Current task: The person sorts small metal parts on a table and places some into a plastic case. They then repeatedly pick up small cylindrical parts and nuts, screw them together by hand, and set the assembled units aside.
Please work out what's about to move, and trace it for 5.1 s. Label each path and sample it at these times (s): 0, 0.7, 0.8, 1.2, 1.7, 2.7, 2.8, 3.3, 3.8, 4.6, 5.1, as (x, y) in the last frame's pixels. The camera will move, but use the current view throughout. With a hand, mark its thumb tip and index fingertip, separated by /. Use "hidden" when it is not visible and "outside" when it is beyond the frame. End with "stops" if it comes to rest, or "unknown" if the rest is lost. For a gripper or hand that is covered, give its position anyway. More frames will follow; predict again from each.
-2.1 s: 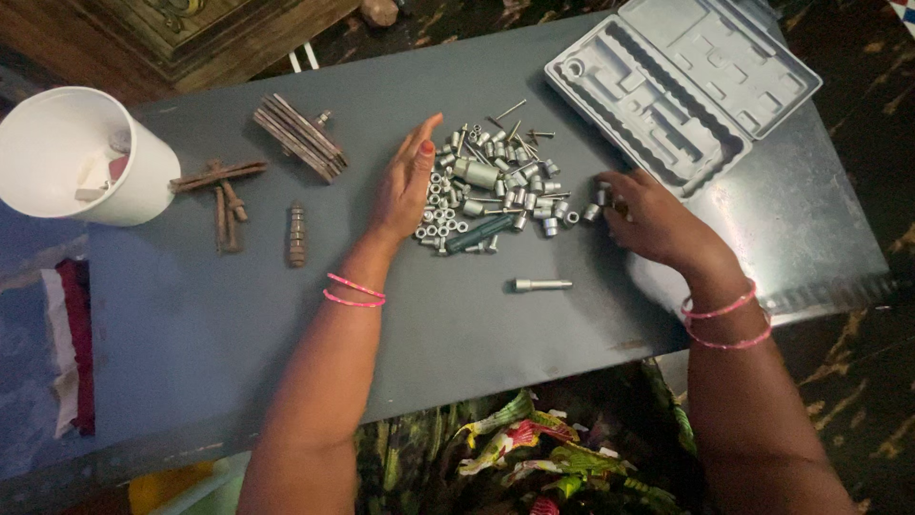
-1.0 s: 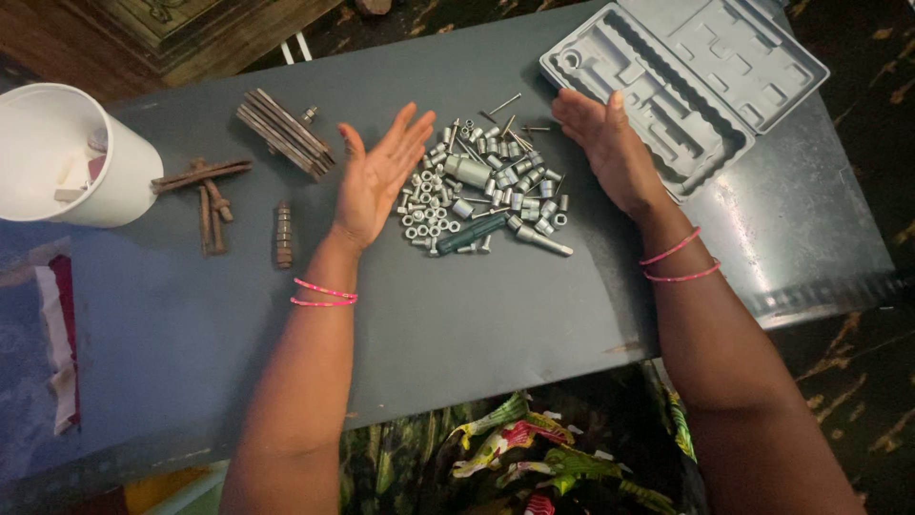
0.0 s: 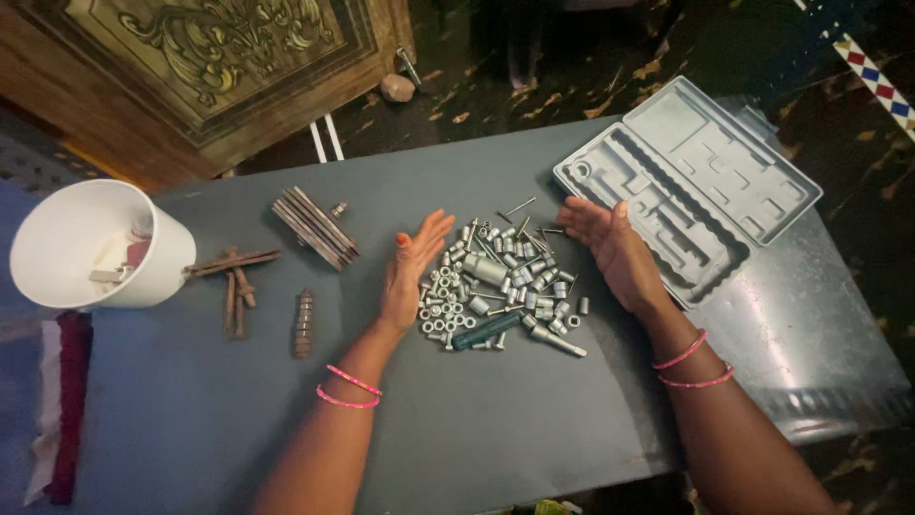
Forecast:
grey plastic tool case: (686, 192) (686, 192) (686, 192) (686, 192) (686, 192) (686, 192) (686, 192) (677, 195) (580, 159) (462, 199) (486, 162)
left hand: (396, 240)/(439, 212) (390, 238)/(433, 207) (389, 238)/(433, 207) (389, 238)/(433, 207) (393, 237)/(435, 208) (475, 278)/(481, 243) (476, 279)/(480, 244) (475, 274)/(475, 249) (451, 256)/(448, 226) (390, 235)/(397, 208) (393, 230)/(396, 206)
right hand: (626, 205)/(566, 204) (644, 197)/(569, 195) (646, 197)/(570, 195) (645, 196)/(568, 196) (642, 198)/(568, 196) (630, 197)/(569, 206) (619, 202)/(578, 207) (595, 249)/(605, 216) (542, 222)/(530, 204) (496, 284)/(472, 276) (510, 234)/(490, 224)

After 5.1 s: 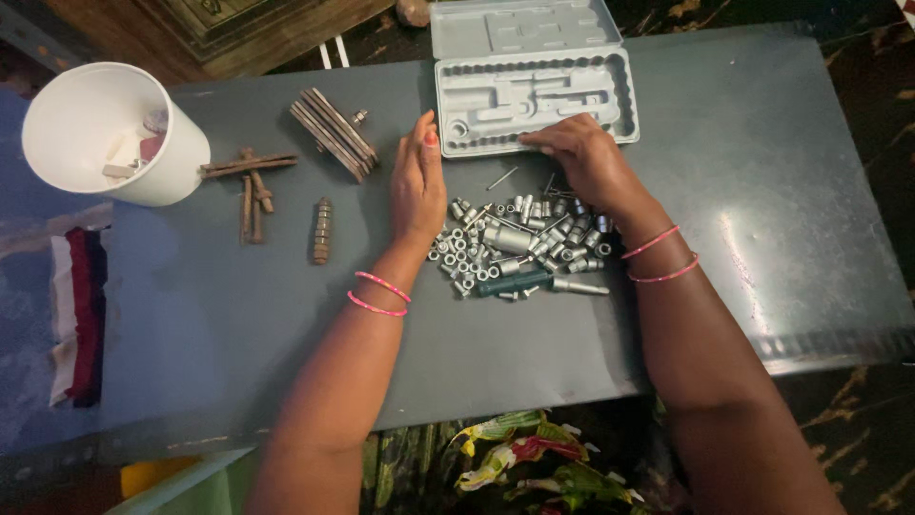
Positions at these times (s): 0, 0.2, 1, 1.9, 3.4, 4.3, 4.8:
grey plastic tool case: (530, 66) (535, 69) (485, 109) stops
large silver socket: (508, 239) (508, 239) (508, 239) (508, 239) (512, 206) (370, 150) (398, 159)
left hand: (427, 137)/(429, 115) (418, 138)/(432, 118) (416, 141)/(440, 136) (434, 211)/(434, 200) (466, 231)/(456, 195) (377, 180)/(366, 160) (400, 185)/(382, 161)
right hand: (548, 152)/(527, 139) (558, 152)/(533, 141) (556, 161)/(541, 149) (594, 221)/(569, 211) (518, 230)/(512, 189) (576, 158)/(578, 148) (551, 174)/(548, 165)

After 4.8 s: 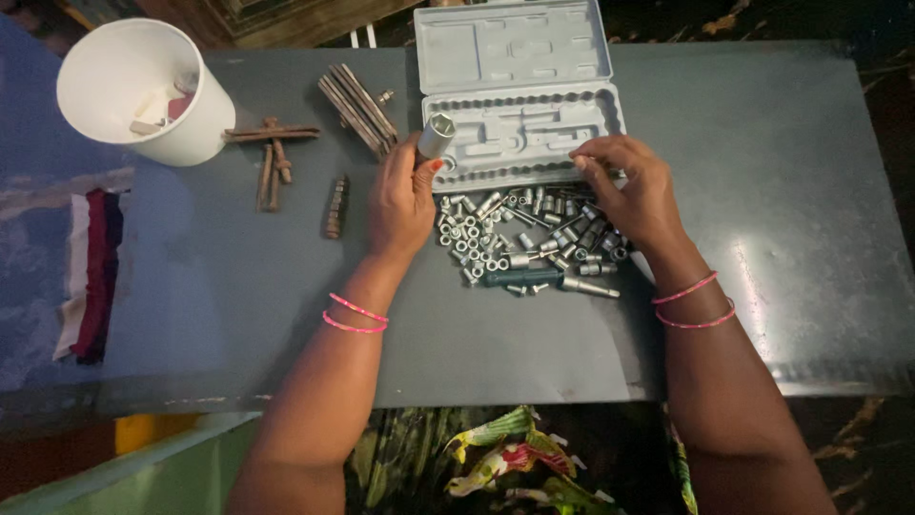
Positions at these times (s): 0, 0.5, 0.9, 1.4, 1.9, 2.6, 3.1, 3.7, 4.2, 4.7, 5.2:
large silver socket: (435, 137) (440, 141) (449, 140) (469, 135) (474, 134) stops
silver socket extension bar: (589, 288) (589, 288) (589, 288) (589, 288) (589, 288) (589, 288) (611, 229) (644, 139) (545, 128) (558, 138) (570, 138)
left hand: (436, 159)/(421, 135) (444, 161)/(429, 137) (441, 162)/(428, 136) (453, 143)/(453, 125) (451, 141)/(463, 118) (473, 149)/(485, 131) stops
right hand: (581, 165)/(579, 156) (575, 165)/(575, 158) (578, 169)/(575, 162) (574, 172)/(575, 165) (611, 152)/(614, 142) (590, 265)/(588, 251) (583, 285)/(588, 277) (656, 141)/(658, 121) (564, 136)/(549, 117) (584, 139)/(571, 122) (621, 150)/(615, 134)

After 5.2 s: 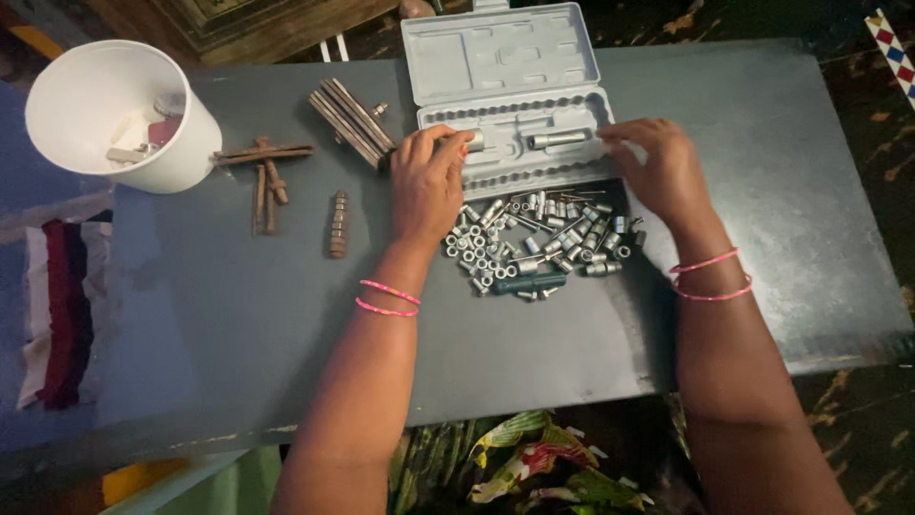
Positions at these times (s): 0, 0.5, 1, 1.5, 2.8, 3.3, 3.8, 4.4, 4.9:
silver socket extension bar: (559, 139) (549, 141) (546, 143) (545, 143) (558, 112) (559, 138) (561, 138) (561, 139) (572, 124)
right hand: (609, 147)/(602, 133) (574, 157)/(535, 139) (552, 158)/(549, 136) (541, 160)/(533, 139) (561, 111)/(567, 91) (581, 133)/(576, 123) (593, 130)/(586, 125) (580, 150)/(576, 128) (582, 122)/(583, 99)

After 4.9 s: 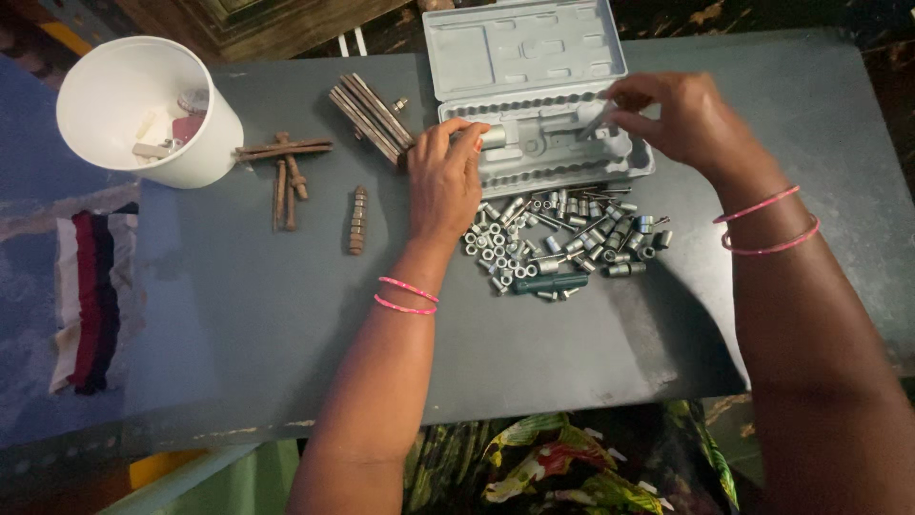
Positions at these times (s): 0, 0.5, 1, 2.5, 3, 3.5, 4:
silver socket extension bar: (598, 119) (550, 109) (547, 121) stops
dark green driver handle: (552, 283) (552, 283) (552, 283) (548, 272) (592, 125) (580, 135) (579, 136)
right hand: (608, 116)/(610, 92) (547, 119)/(537, 95) (573, 107)/(559, 94) (556, 296)/(548, 264) (594, 137)/(603, 118) (617, 135)/(611, 122) (619, 135)/(613, 121)

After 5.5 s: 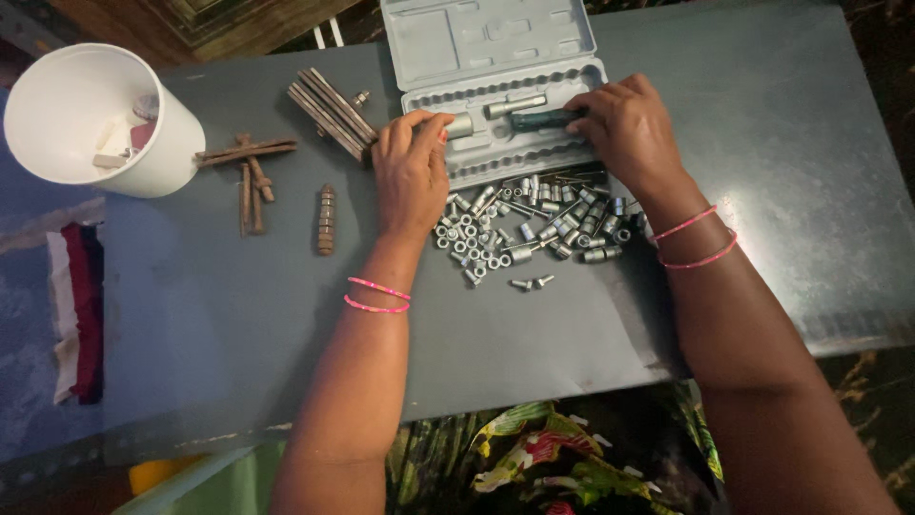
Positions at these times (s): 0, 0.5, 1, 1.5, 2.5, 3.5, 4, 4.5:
dark green driver handle: (546, 120) (546, 116) (546, 117) (542, 117) (503, 146) (476, 149) (517, 113) (545, 118)
left hand: (441, 137)/(450, 120) (441, 140)/(450, 118) (442, 138)/(448, 119) (441, 138)/(447, 119) (432, 126)/(437, 102) (441, 136)/(441, 124) stops
right hand: (574, 124)/(575, 104) (583, 113)/(579, 99) (585, 106)/(580, 97) (576, 115)/(559, 92) (519, 153)/(515, 134) (524, 155)/(508, 127) (543, 118)/(541, 100) (575, 117)/(572, 104)

